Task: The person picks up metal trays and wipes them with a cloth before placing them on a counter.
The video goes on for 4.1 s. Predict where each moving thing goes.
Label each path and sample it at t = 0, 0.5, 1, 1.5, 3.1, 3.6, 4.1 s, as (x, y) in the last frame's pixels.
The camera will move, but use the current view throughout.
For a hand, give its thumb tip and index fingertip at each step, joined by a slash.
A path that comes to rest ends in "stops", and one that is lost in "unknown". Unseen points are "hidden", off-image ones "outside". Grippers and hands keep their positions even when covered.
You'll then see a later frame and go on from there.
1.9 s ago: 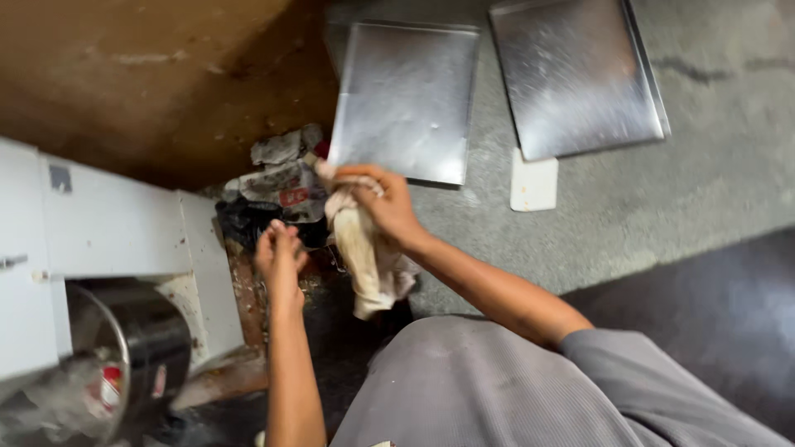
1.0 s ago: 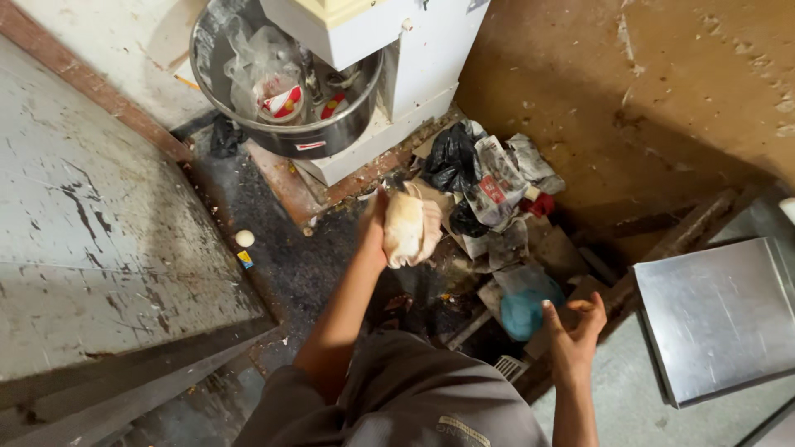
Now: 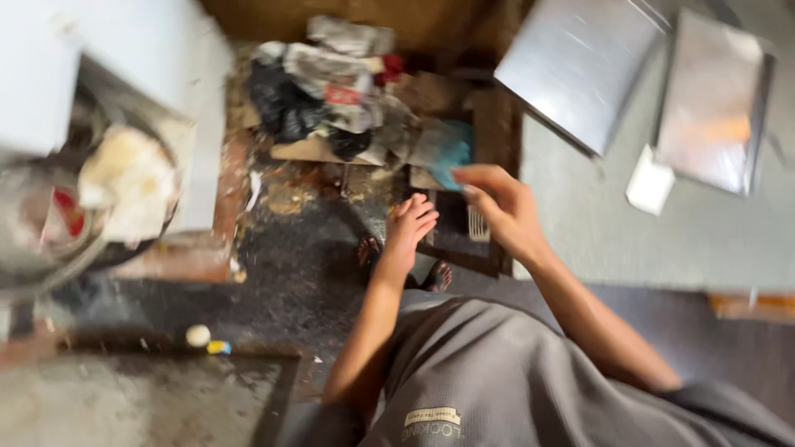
left hand: (414, 199)/(421, 198) (547, 183)/(580, 178) (687, 240)/(678, 201) (678, 246)/(670, 224) (676, 185)/(653, 179) unknown
right hand: (472, 195)/(461, 181) (506, 237)/(509, 185) (664, 252)/(618, 231) outside outside outside outside

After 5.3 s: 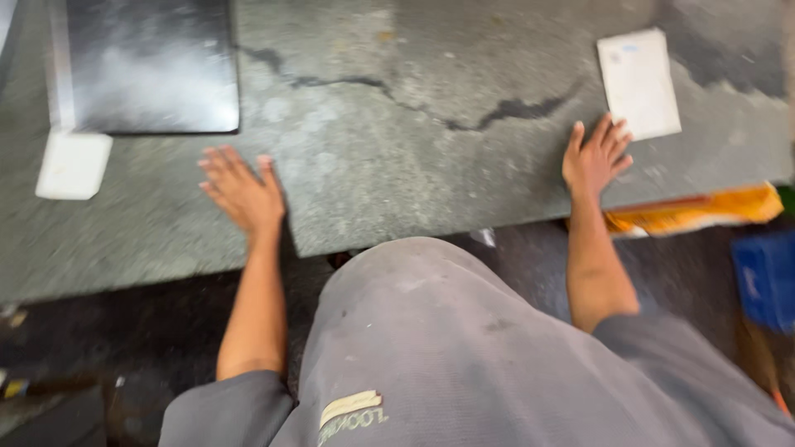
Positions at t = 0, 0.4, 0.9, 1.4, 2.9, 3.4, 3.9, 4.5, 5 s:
scratched metal tray: (147, 62) (147, 62) (147, 62) (90, 55) (44, 130) outside stops
left hand: (266, 158)/(223, 147) (247, 236)/(213, 234) (146, 310)/(123, 315) (37, 353)/(40, 349) outside outside outside/(44, 306) (174, 351)/(224, 347) (184, 378)/(243, 387)
right hand: (578, 126)/(611, 117) (507, 100)/(535, 81) (306, 139)/(324, 104) (207, 70)/(216, 66) (99, 170)/(130, 142) outside (71, 329)/(106, 291) outside/(183, 440) (265, 437)/(303, 422)

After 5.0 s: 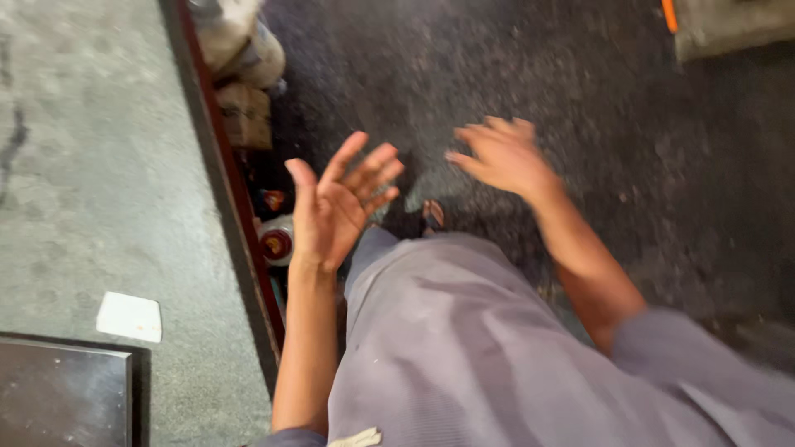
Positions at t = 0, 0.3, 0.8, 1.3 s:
left hand: (298, 164)/(360, 134) (384, 111)/(395, 114) outside outside
right hand: (450, 161)/(458, 121) (536, 204)/(544, 173) (613, 145)/(574, 127) unknown

